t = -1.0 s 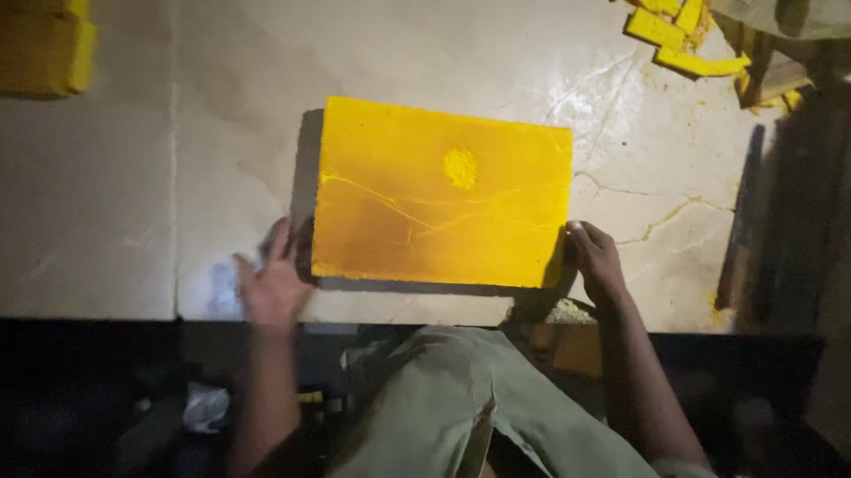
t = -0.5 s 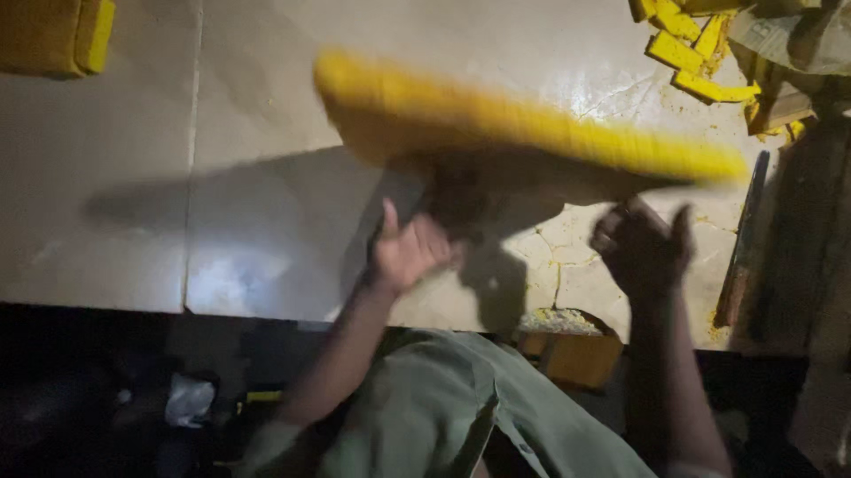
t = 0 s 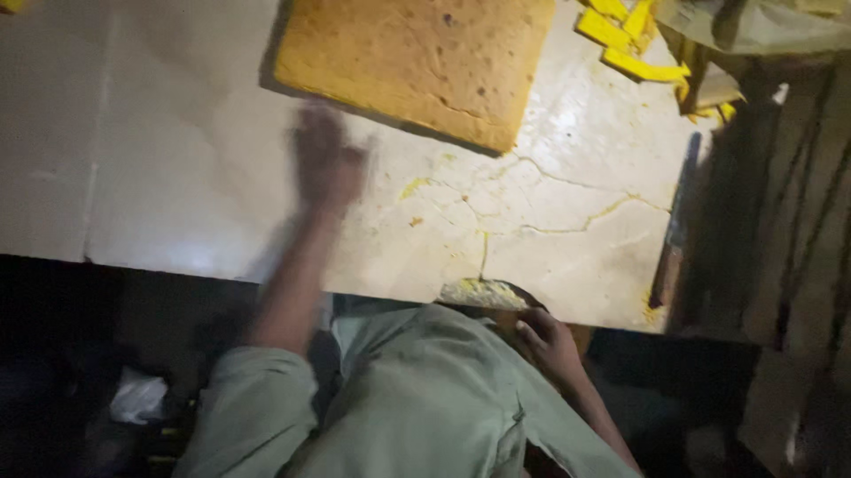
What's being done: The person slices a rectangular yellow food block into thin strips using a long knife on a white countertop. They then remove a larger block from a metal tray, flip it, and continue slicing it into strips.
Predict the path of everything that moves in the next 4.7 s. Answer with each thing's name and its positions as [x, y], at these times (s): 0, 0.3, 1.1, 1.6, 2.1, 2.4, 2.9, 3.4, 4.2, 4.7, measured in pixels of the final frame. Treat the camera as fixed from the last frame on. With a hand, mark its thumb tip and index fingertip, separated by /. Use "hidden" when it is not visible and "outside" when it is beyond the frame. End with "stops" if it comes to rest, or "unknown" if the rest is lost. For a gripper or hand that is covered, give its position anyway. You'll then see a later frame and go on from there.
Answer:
rectangular yellow cake slab: [415, 50] [415, 50] [423, 41] [402, 138] [384, 169] [380, 165] [390, 165] stops
long knife with wooden handle: [675, 222] [675, 222] [675, 222] [675, 222] [675, 222] [676, 226] [495, 186] [406, 115] [411, 128] [408, 108]
left hand: [368, 148]/[333, 106] [601, 287]/[610, 245] [331, 18]/outside [361, 54]/[351, 17] [340, 208]/[326, 163] [326, 237]/[302, 194] [287, 188]/[263, 135] [304, 222]/[277, 147] [352, 233]/[360, 177] [364, 243]/[375, 176]
right hand: [518, 322]/[520, 314] [517, 317]/[520, 305] [521, 51]/[550, 12] [477, 89]/[497, 72] [595, 210]/[635, 187] [641, 277]/[680, 254] [465, 241]/[487, 224] [392, 160]/[406, 153] [384, 178]/[408, 169] [366, 129]/[403, 117]

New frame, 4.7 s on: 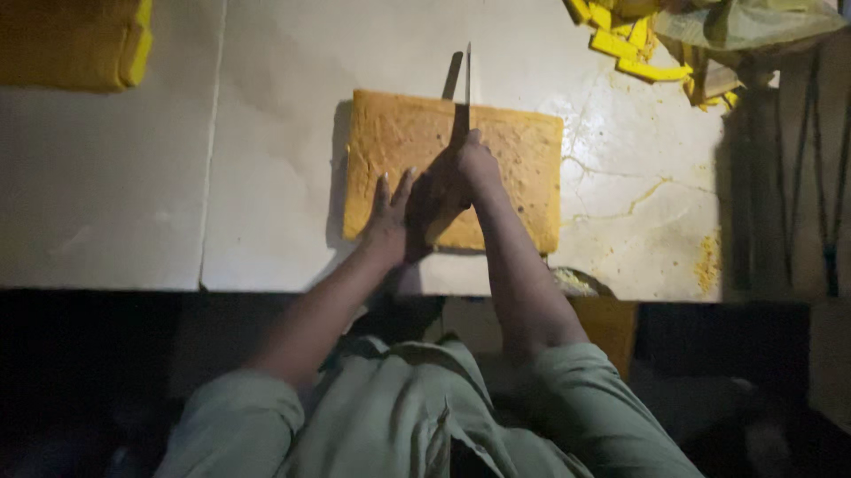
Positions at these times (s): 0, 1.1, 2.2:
long knife with wooden handle: [469, 125] [429, 158] [416, 125]
left hand: [436, 249]/[441, 188] [376, 253]/[376, 192] [385, 251]/[381, 191]
right hand: [436, 147]/[464, 134] [423, 224]/[436, 204] [398, 143]/[417, 142]

